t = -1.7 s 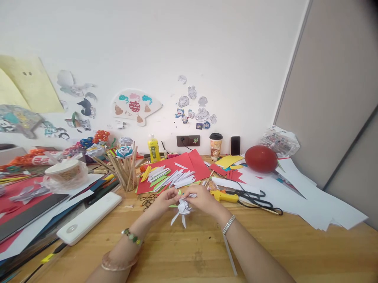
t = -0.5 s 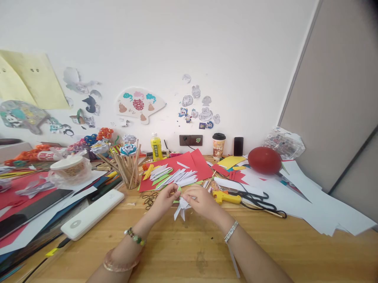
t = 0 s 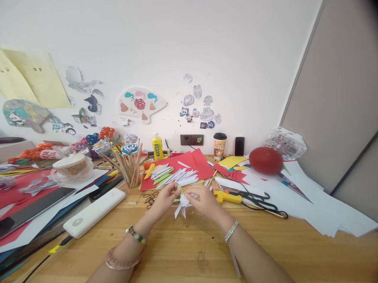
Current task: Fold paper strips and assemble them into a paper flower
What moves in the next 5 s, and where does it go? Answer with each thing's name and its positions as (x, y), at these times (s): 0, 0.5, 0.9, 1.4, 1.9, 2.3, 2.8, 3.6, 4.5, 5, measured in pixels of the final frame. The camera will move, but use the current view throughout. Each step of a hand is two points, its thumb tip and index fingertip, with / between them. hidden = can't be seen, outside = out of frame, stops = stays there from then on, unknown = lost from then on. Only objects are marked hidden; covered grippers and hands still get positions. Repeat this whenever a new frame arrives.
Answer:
white and green folded paper flower: (184, 201) (184, 203) (184, 204) (183, 200) (184, 195) (188, 197) (188, 196) (188, 196) (187, 207) (186, 211)
left hand: (184, 189)/(179, 192) (184, 191)/(179, 195) (185, 191)/(180, 195) (183, 188)/(178, 192) (179, 186)/(178, 189) (183, 193)/(182, 191) (183, 193)/(183, 193) (184, 192)/(188, 188) (186, 197)/(184, 199) (189, 201)/(186, 201)
right hand: (185, 195)/(182, 198) (184, 196)/(186, 205) (182, 198)/(185, 207) (186, 193)/(181, 200) (184, 200)/(181, 192) (190, 188)/(187, 183) (186, 194)/(184, 187) (188, 189)/(187, 187) (185, 200)/(188, 200) (185, 204)/(188, 199)

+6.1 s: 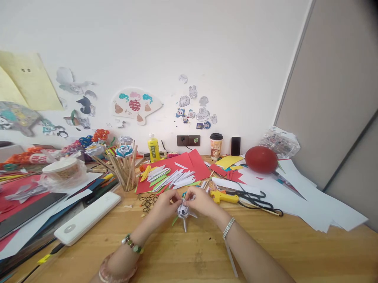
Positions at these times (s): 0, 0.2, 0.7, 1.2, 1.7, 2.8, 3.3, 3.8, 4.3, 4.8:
white and green folded paper flower: (183, 211) (184, 211) (184, 210) (183, 208) (184, 208) (181, 204) (179, 203) (179, 204) (177, 201) (176, 199)
left hand: (182, 201)/(181, 204) (184, 201)/(182, 203) (183, 201)/(181, 205) (185, 196)/(181, 201) (186, 197)/(181, 202) (182, 192)/(177, 198) (180, 191)/(177, 195) (180, 191)/(177, 195) (178, 188)/(176, 193) (175, 188)/(174, 192)
right hand: (184, 204)/(186, 202) (186, 205)/(187, 204) (183, 205)/(184, 203) (183, 199)/(183, 200) (184, 200)/(182, 202) (186, 200)/(178, 200) (179, 205)/(175, 205) (180, 199)/(177, 202) (180, 199)/(175, 198) (179, 199)/(173, 192)

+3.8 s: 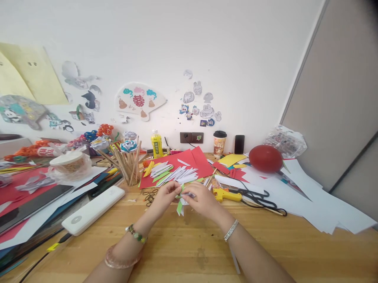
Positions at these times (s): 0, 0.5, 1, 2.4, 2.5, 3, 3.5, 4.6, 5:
white and green folded paper flower: (182, 200) (180, 197) (179, 195) (187, 187) (188, 187) (188, 188) (188, 185) (186, 192) (186, 193)
left hand: (184, 187)/(180, 191) (182, 185)/(179, 189) (179, 184)/(178, 188) (178, 189)/(180, 189) (180, 190)/(181, 191) (183, 185)/(181, 175) (185, 187)/(179, 181) (187, 186)/(183, 185) (190, 189)/(185, 188)
right hand: (183, 195)/(181, 198) (183, 195)/(178, 193) (183, 195)/(176, 188) (190, 183)/(193, 183) (190, 184)/(193, 183) (190, 187)/(190, 184) (191, 183)/(192, 181) (186, 193)/(188, 194) (186, 196)/(190, 197)

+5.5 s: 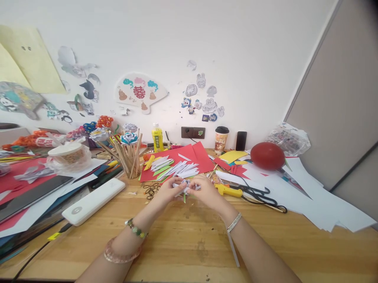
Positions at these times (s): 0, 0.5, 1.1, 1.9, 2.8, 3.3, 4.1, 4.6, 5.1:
left hand: (189, 182)/(184, 182) (188, 181)/(185, 181) (186, 180)/(182, 180) (187, 188)/(185, 190) (183, 183)/(184, 185) (187, 187)/(187, 189) stops
right hand: (187, 191)/(189, 192) (187, 187)/(188, 190) (188, 184)/(190, 183) (191, 184)/(189, 189) (188, 184)/(187, 183) (186, 193)/(188, 190) (188, 190)/(187, 189) (187, 191)/(188, 191) (187, 188)/(188, 192)

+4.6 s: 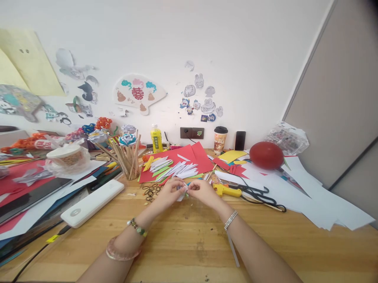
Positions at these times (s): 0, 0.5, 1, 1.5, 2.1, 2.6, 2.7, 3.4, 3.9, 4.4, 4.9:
white and green folded paper flower: (184, 190) (184, 190) (184, 191) (183, 189) (182, 190) (184, 190) (185, 189) (186, 184) stops
right hand: (187, 191)/(187, 192) (186, 188)/(187, 192) (187, 189)/(186, 193) (187, 188)/(187, 192) (187, 192)/(186, 195) (186, 190)/(187, 191) (188, 189)/(188, 192) (189, 181)/(188, 183) stops

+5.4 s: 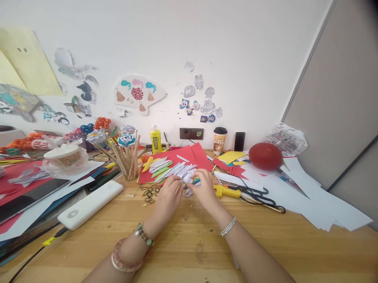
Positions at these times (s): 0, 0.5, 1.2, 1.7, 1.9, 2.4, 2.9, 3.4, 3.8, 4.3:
left hand: (183, 185)/(185, 185) (184, 186)/(187, 186) (184, 187)/(187, 187) (185, 189)/(189, 188) (185, 188)/(188, 187) (185, 187)/(186, 188) (184, 186)/(184, 190) (185, 186)/(185, 190) (186, 187)/(183, 186) (190, 189)/(184, 183)
right hand: (189, 183)/(191, 180) (188, 184)/(190, 173) (188, 184)/(189, 172) (192, 180)/(189, 173) (190, 182)/(188, 173) (189, 183)/(186, 175) (188, 185)/(183, 176) (188, 183)/(185, 176) (188, 182)/(185, 175) (190, 180)/(187, 173)

